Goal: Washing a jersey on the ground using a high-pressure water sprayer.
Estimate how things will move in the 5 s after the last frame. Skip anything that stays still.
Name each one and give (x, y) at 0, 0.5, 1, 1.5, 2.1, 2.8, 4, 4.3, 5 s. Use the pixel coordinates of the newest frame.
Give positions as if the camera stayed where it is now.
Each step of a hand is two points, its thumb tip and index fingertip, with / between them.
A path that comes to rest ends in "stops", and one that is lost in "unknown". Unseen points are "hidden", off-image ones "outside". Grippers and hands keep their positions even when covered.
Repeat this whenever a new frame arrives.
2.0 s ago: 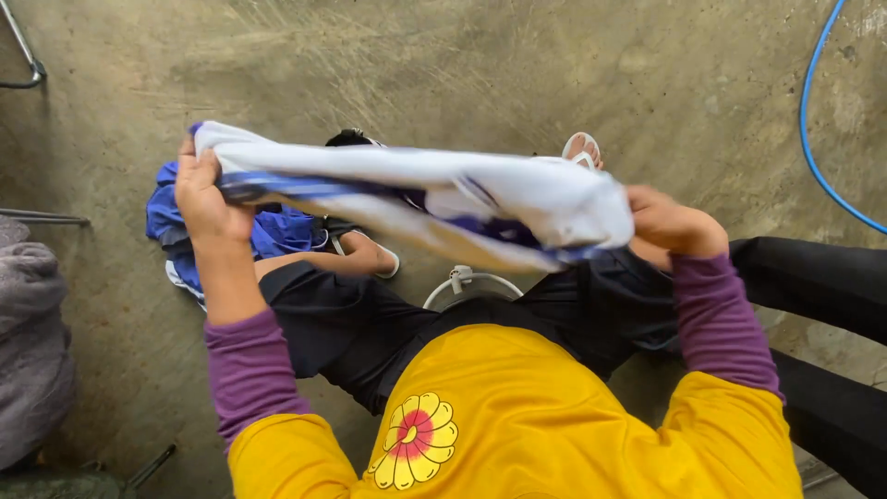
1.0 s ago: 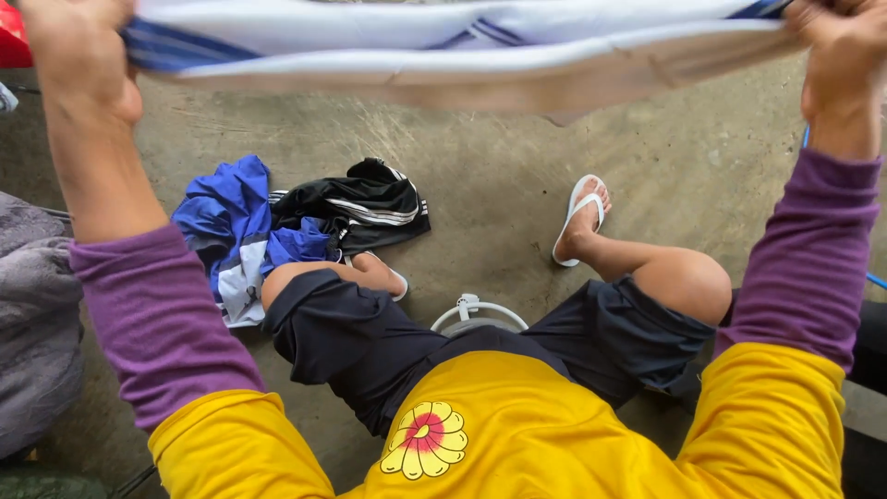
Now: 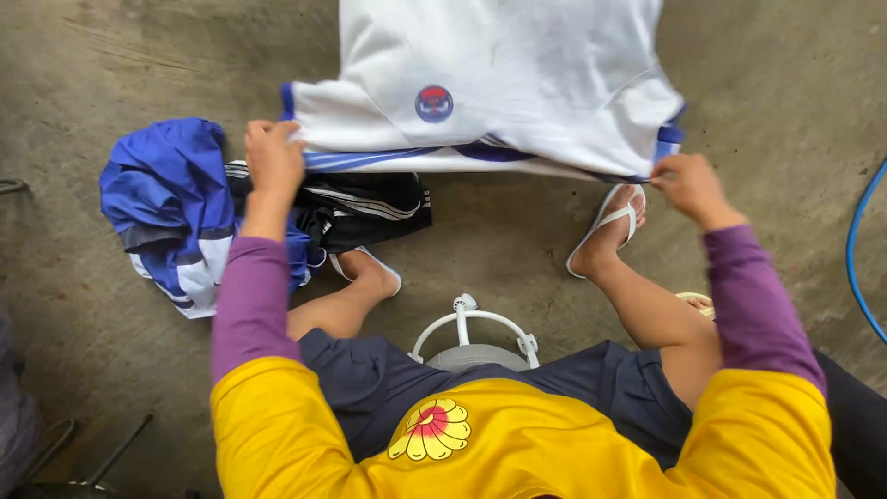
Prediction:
white jersey with blue trim: (492, 76) (482, 63) (486, 55) (488, 53) (490, 63) (500, 131) (607, 354) (509, 228) (612, 311)
left hand: (297, 142)/(297, 125) (438, 126)/(437, 125) (429, 118)/(428, 125) (467, 125)/(462, 102) (475, 148)/(453, 120) (424, 233)/(442, 223) outside (388, 222)/(407, 206) (423, 254)/(429, 230)
right hand: (652, 183)/(652, 177) (526, 146)/(530, 138) (560, 112)/(555, 111) (518, 130)/(531, 101) (573, 137)/(571, 136) (591, 208)/(615, 181) outside (635, 212)/(642, 189) outside

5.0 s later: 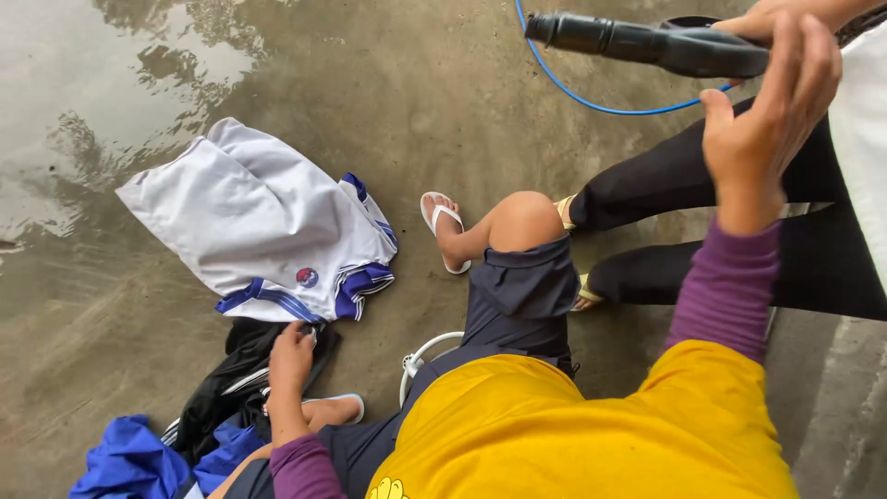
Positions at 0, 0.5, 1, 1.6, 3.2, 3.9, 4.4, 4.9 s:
black pressure washer spray gun: (665, 49) (490, 124) (393, 279) (508, 60) (513, 191) (446, 249) (395, 286) (403, 290)
left hand: (307, 338)/(303, 322) (456, 301)/(443, 246) (412, 295)/(403, 264) (328, 340)/(319, 315) (308, 368)/(304, 355) (323, 358)/(320, 347) (338, 283)/(367, 261) (334, 265)/(354, 252)
right hand: (698, 93)/(786, 17) (557, 189)/(571, 157) (475, 299)/(454, 262) (512, 103)/(528, 97) (492, 208)/(517, 190) (448, 267)/(454, 234) (435, 325)/(433, 290) (444, 325)/(436, 293)

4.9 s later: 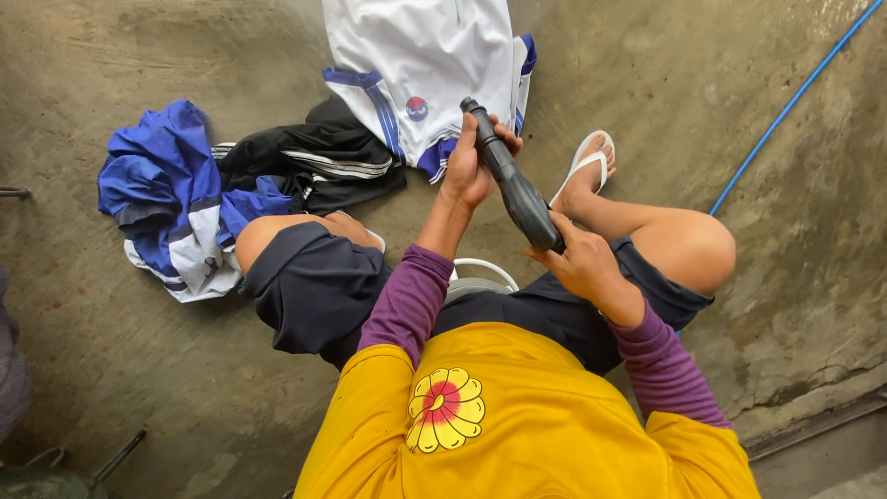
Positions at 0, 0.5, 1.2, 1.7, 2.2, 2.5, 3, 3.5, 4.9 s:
white jersey with blue trim: (427, 69) (427, 69) (427, 69) (427, 69) (427, 69) (427, 69) (427, 69) (427, 69) (434, 113)
black pressure washer spray gun: (516, 187) (520, 181) (499, 204) (510, 189) (510, 194) (541, 168) (585, 152) (617, 160) (537, 174)
left hand: (468, 114)/(495, 117) (466, 114)/(496, 112) (449, 124)/(485, 120) (452, 128)/(480, 131) (463, 153)/(479, 161) (433, 181)/(444, 179) (435, 165)/(441, 164) (475, 178)/(475, 162) (473, 227)/(458, 225)
right hand: (531, 246)/(543, 214) (542, 246)/(547, 209) (511, 261)/(527, 219) (533, 244)/(538, 218) (525, 238)/(543, 211) (544, 196)/(562, 193) (584, 188)/(601, 198) (611, 198)/(615, 226) (551, 212)/(563, 214)

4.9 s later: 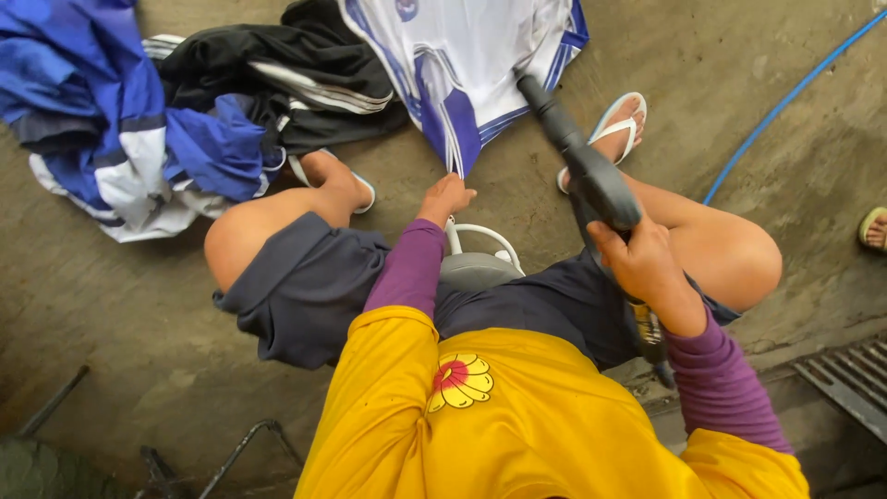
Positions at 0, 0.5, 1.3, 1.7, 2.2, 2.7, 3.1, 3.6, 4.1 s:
white jersey with blue trim: (464, 58) outside outside outside outside outside outside outside (459, 119)
black pressure washer spray gun: (585, 166) (583, 168) (632, 147) (666, 144) (682, 151) (692, 137) (677, 133) (683, 146) (609, 172)
left hand: (476, 190)/(458, 183) (501, 316)/(502, 298) (473, 292)/(472, 307) (515, 275)/(507, 277) (479, 354)/(471, 334) (462, 294)/(445, 279) (471, 237)/(459, 239) (434, 157)/(440, 139) (464, 163)/(456, 140)
right hand: (595, 217)/(605, 217) (588, 222)/(606, 205) (625, 194)/(636, 170) (654, 190)/(659, 175) (668, 196)/(676, 200) (668, 183)/(661, 218) (667, 167)/(660, 196) (669, 192)/(663, 214) (611, 223)/(634, 193)

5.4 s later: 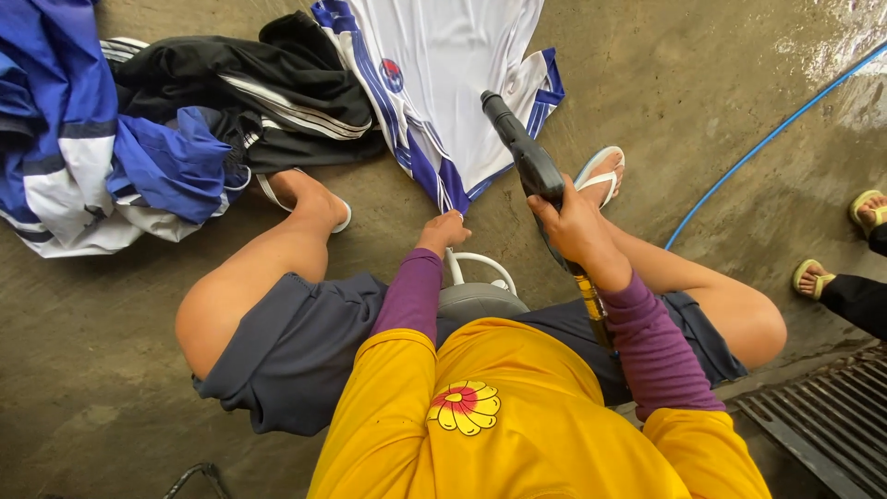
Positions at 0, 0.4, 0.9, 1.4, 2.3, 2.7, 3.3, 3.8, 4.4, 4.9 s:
black pressure washer spray gun: (529, 159) (498, 178) (508, 234) (535, 245) (607, 228) (586, 235) (575, 225) (560, 237) (552, 242) (602, 238)
left hand: (471, 233)/(457, 220) (455, 193)/(455, 174) (445, 222)/(436, 206) (453, 232)/(443, 224) (457, 176)/(456, 181) (481, 208)/(480, 214) (448, 204)/(458, 192) (490, 190)/(497, 205) (518, 170)/(539, 182) (485, 219)/(482, 192)
right hand: (532, 195)/(552, 189) (504, 221)/(526, 201) (524, 276)/(543, 247) (548, 284)/(566, 266) (606, 263)/(604, 269) (592, 259)/(592, 289) (576, 255)/(576, 260) (560, 274)/(575, 258) (554, 284)/(573, 262) (590, 287)/(599, 279)

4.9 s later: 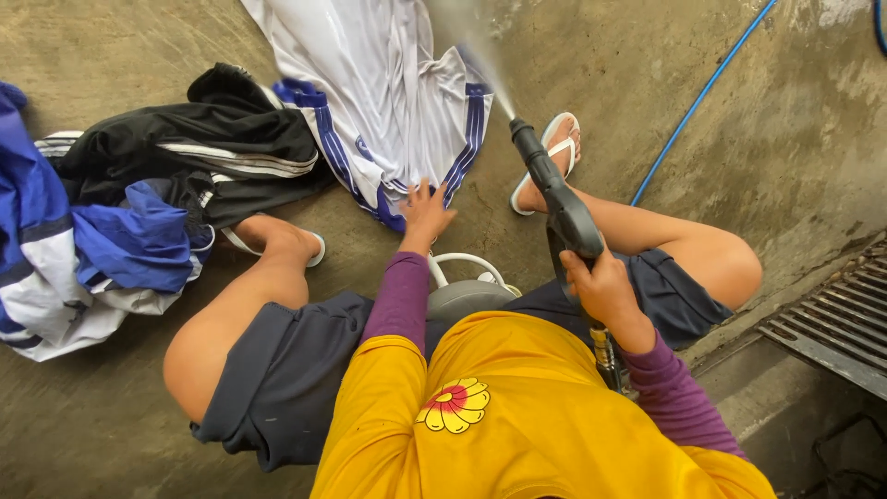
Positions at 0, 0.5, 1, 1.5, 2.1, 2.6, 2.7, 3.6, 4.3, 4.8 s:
white jersey with blue trim: (381, 94) (380, 88) (380, 88) (380, 88) (386, 100) (388, 104) (386, 103) (404, 182) (398, 137) (394, 141)
black pressure washer spray gun: (561, 201) (539, 211) (536, 217) (552, 199) (504, 177) (545, 183) (544, 200) (554, 194) (558, 188) (514, 198)
left hand: (456, 210)/(446, 185) (475, 195)/(474, 200) (508, 154)/(523, 159) (493, 156)/(503, 152) (443, 236)/(432, 205) (445, 237)/(437, 204) (443, 237)/(442, 203) (437, 234)/(449, 224) (430, 227)/(432, 224) (428, 223)/(435, 217)
right hand: (562, 251)/(570, 241) (546, 261)/(569, 231) (541, 269)/(566, 239) (556, 259)/(582, 227) (514, 226)/(533, 199) (547, 221)/(558, 239) (549, 226)/(557, 240) (556, 225)/(563, 244) (565, 221)/(570, 231) (528, 224)/(536, 229)

